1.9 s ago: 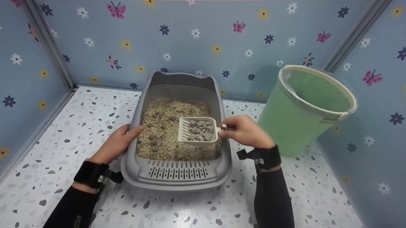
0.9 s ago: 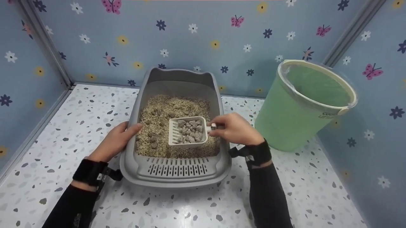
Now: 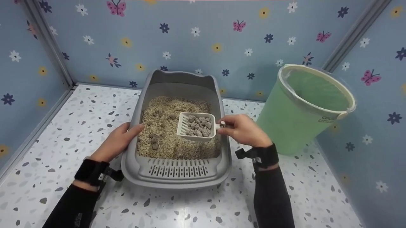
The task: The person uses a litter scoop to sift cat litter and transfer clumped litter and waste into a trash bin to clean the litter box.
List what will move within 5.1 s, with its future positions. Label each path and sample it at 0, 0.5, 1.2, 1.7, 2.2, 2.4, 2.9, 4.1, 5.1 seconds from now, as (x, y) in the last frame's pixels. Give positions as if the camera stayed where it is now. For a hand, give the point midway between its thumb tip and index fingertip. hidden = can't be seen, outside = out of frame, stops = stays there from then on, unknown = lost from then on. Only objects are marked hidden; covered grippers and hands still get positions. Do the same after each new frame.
white slotted litter scoop: (198, 127) (231, 101) (295, 71) (308, 76) (309, 80) (308, 82) (309, 79) (242, 76) (162, 104)
bunch of gray litter clumps: (199, 127) (232, 101) (297, 72) (309, 76) (310, 80) (307, 84) hidden hidden hidden
right hand: (213, 127) (246, 107) (306, 83) (317, 88) (319, 91) (320, 89) (331, 86) (261, 77) (176, 99)

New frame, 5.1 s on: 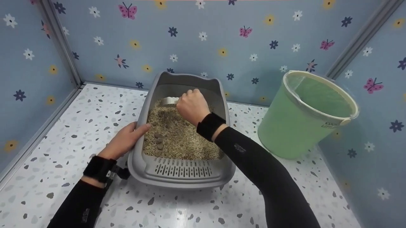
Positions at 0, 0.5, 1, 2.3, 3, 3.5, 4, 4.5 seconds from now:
white slotted litter scoop: (169, 105) (163, 117) (172, 131) (174, 126) (195, 121) (190, 105) (174, 112) (169, 129)
right hand: (182, 101) (177, 114) (191, 125) (178, 114) (196, 101) (197, 93) (181, 106) (181, 119)

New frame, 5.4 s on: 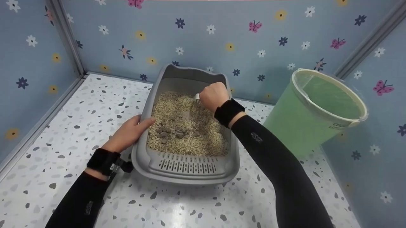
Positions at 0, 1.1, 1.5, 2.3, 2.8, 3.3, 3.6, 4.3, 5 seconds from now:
white slotted litter scoop: (195, 108) (210, 117) (209, 118) (197, 125) (188, 127) (175, 129) (175, 127) (173, 128) (167, 126)
bunch of gray litter clumps: (174, 134) (174, 134) (174, 134) (171, 132) (167, 133) (161, 133) (161, 132) (160, 133) (162, 126)
right hand: (204, 94) (212, 97) (214, 105) (208, 108) (198, 115) (186, 120) (185, 120) (185, 123) (182, 123)

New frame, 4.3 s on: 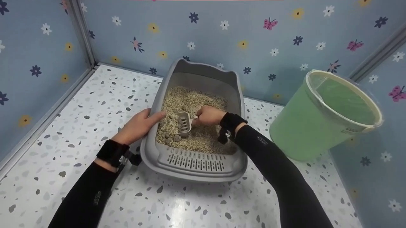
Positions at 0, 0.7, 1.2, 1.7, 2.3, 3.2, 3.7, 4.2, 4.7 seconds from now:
white slotted litter scoop: (181, 124) (176, 121) (175, 121) (175, 120) (180, 106) (196, 84) (205, 87) (217, 98) (220, 103)
bunch of gray litter clumps: (169, 127) (171, 120) (172, 120) (172, 118) (178, 104) (195, 82) (204, 85) (216, 97) (218, 101)
right hand: (193, 119) (191, 119) (191, 120) (188, 120) (198, 110) (211, 97) (221, 99) (232, 111) (233, 108)

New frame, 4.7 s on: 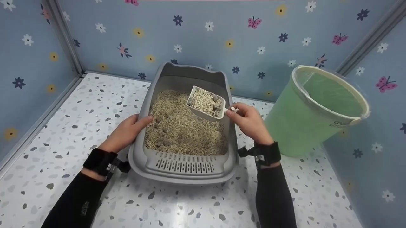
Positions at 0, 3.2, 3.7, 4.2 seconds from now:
white slotted litter scoop: (207, 104) hidden (209, 117) (211, 118)
bunch of gray litter clumps: (206, 103) hidden (208, 117) (210, 118)

